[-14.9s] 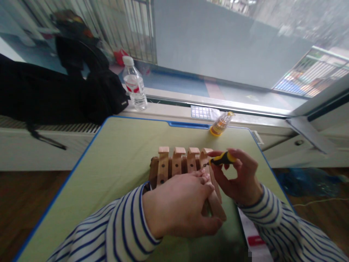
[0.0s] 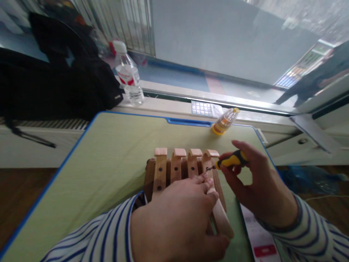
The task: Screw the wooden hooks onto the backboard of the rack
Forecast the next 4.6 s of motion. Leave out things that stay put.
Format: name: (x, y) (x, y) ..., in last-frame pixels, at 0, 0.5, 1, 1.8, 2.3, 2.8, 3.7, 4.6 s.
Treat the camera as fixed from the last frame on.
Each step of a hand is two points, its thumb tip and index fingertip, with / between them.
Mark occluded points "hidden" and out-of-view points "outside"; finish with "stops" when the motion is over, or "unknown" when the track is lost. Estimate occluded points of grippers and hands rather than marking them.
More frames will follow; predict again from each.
right hand: (228, 173)/(234, 142) (225, 170)/(234, 142) (231, 173)/(237, 140) (227, 171)/(238, 145) (225, 176)/(233, 147) (225, 174)/(235, 146) (222, 172)/(239, 142) (224, 172)/(239, 148)

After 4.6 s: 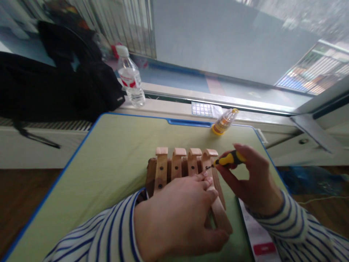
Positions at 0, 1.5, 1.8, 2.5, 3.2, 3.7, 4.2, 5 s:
right hand: (222, 170)/(236, 146) (220, 169)/(231, 144) (225, 172)/(237, 146) (221, 170)/(236, 145) (222, 170)/(239, 143) (222, 172)/(239, 144) (226, 176)/(237, 152) (223, 172)/(238, 148)

